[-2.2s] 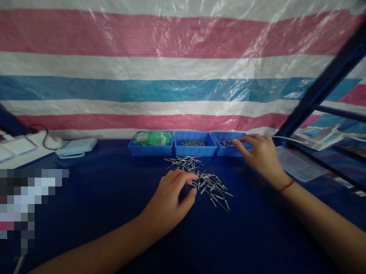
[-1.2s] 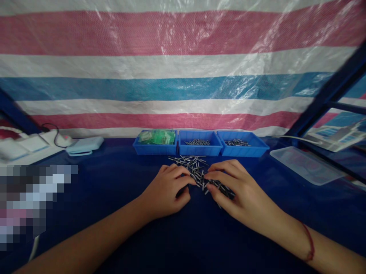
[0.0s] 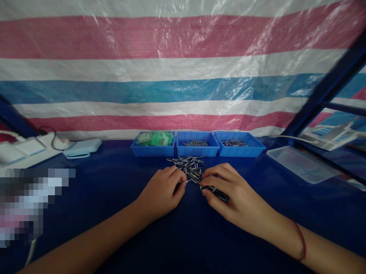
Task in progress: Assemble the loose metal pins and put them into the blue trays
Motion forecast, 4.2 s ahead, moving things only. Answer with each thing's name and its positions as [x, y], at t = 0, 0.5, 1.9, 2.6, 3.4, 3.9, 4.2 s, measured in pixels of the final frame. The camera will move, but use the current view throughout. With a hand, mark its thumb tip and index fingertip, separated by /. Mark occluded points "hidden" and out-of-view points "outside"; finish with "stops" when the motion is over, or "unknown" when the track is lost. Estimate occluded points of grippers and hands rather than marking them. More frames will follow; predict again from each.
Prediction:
silver metal pin: [186, 181] [185, 181] [203, 189] [202, 189] [208, 161] hidden hidden
left hand: [184, 183]/[185, 186] [185, 180]/[183, 181] [205, 195]/[206, 197] [205, 195]/[206, 195] [195, 187]/[194, 178] [210, 202]/[216, 211] [218, 215]/[223, 226]
right hand: [207, 190]/[199, 188] [206, 189]/[200, 189] [207, 190]/[208, 194] [207, 191]/[203, 189] [216, 168]/[213, 171] [231, 145]/[231, 144] [218, 162]/[215, 157]

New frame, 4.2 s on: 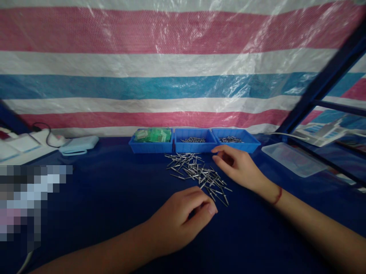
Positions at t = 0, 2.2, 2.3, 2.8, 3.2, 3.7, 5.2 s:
silver metal pin: hidden hidden hidden hidden [189, 182] [194, 182] [215, 146]
right hand: [216, 156]/[213, 153] [210, 169]/[205, 169] [210, 170]/[204, 169] [205, 177]/[201, 176] [199, 188]/[197, 193] [198, 192]/[199, 202] [225, 150]/[226, 160]

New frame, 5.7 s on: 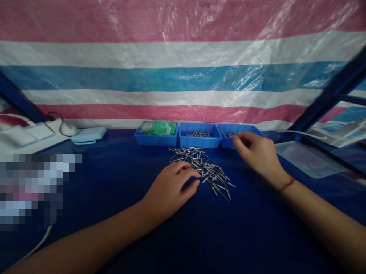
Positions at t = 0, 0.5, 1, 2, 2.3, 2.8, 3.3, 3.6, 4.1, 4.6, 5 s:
left hand: [197, 182]/[200, 179] [200, 176]/[199, 180] [199, 171]/[200, 176] [199, 171]/[201, 168] [198, 170]/[200, 160] [202, 180]/[211, 173] [214, 197]/[221, 192] [217, 202]/[218, 201] [199, 179]/[204, 174] [200, 175]/[201, 176] [201, 173]/[203, 174]
right hand: [234, 138]/[234, 143] [218, 154]/[219, 162] [209, 167]/[206, 168] [207, 169]/[204, 169] [204, 170]/[202, 174] [243, 132]/[238, 138] [217, 151]/[219, 161] [214, 155]/[214, 164] [214, 159]/[213, 167] [211, 163]/[209, 169] [206, 170]/[202, 170]

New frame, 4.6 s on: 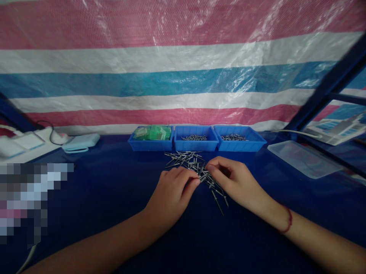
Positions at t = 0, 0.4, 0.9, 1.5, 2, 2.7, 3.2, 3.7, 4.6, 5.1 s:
silver metal pin: [200, 177] [200, 177] [197, 177] [197, 175] [236, 136] hidden hidden hidden hidden hidden
left hand: [197, 181]/[198, 182] [197, 180]/[199, 181] [200, 181]/[199, 183] [195, 177]/[196, 175] [209, 210]/[221, 207] [205, 203]/[216, 201] [199, 185]/[201, 190] [198, 180]/[200, 181] [198, 179]/[198, 177] [198, 179]/[196, 167]
right hand: [208, 168]/[205, 175] [201, 177]/[198, 177] [201, 179]/[195, 178] [201, 179]/[198, 182] [245, 131]/[238, 143] [216, 154]/[214, 173] [206, 168]/[201, 169] [201, 178]/[198, 177] [203, 179]/[201, 177] [204, 173]/[201, 176]

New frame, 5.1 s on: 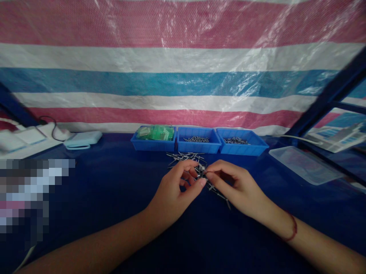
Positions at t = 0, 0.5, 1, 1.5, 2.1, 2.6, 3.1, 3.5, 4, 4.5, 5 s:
silver metal pin: hidden hidden hidden [199, 178] [200, 175] [201, 176] [202, 176] [207, 174] [207, 176] [231, 141] hidden
left hand: [202, 181]/[200, 168] [197, 180]/[202, 179] [192, 181]/[192, 178] [197, 178]/[197, 178] [200, 179]/[198, 174] [200, 179]/[199, 178] [200, 180]/[201, 179] [199, 178]/[201, 175] [200, 180]/[202, 178] [196, 175]/[199, 165] [177, 167]/[180, 164]
right hand: [208, 175]/[205, 178] [241, 142]/[240, 142] [205, 189]/[196, 182] [205, 182]/[199, 181] [200, 186]/[194, 188] [198, 189]/[191, 191] [201, 184]/[199, 182] [207, 180]/[209, 175] [209, 181]/[210, 175] [237, 146]/[237, 143] [226, 155]/[221, 150]

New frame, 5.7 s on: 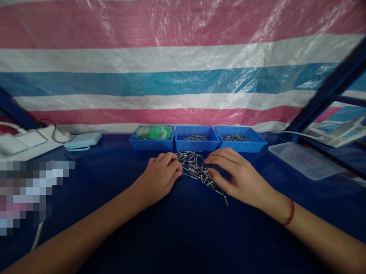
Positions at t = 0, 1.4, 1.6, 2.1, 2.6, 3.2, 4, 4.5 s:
left hand: [181, 171]/[181, 173] [201, 184]/[200, 181] [199, 182]/[198, 177] [199, 182]/[194, 177] [179, 163]/[183, 161] [191, 177]/[192, 177] [196, 177]/[197, 176] [195, 178]/[199, 177]
right hand: [212, 171]/[203, 167] [203, 180]/[198, 177] [204, 180]/[198, 177] [201, 184]/[196, 187] [244, 134]/[242, 134] [212, 165]/[208, 161] [198, 185]/[196, 196] [198, 185]/[190, 187]

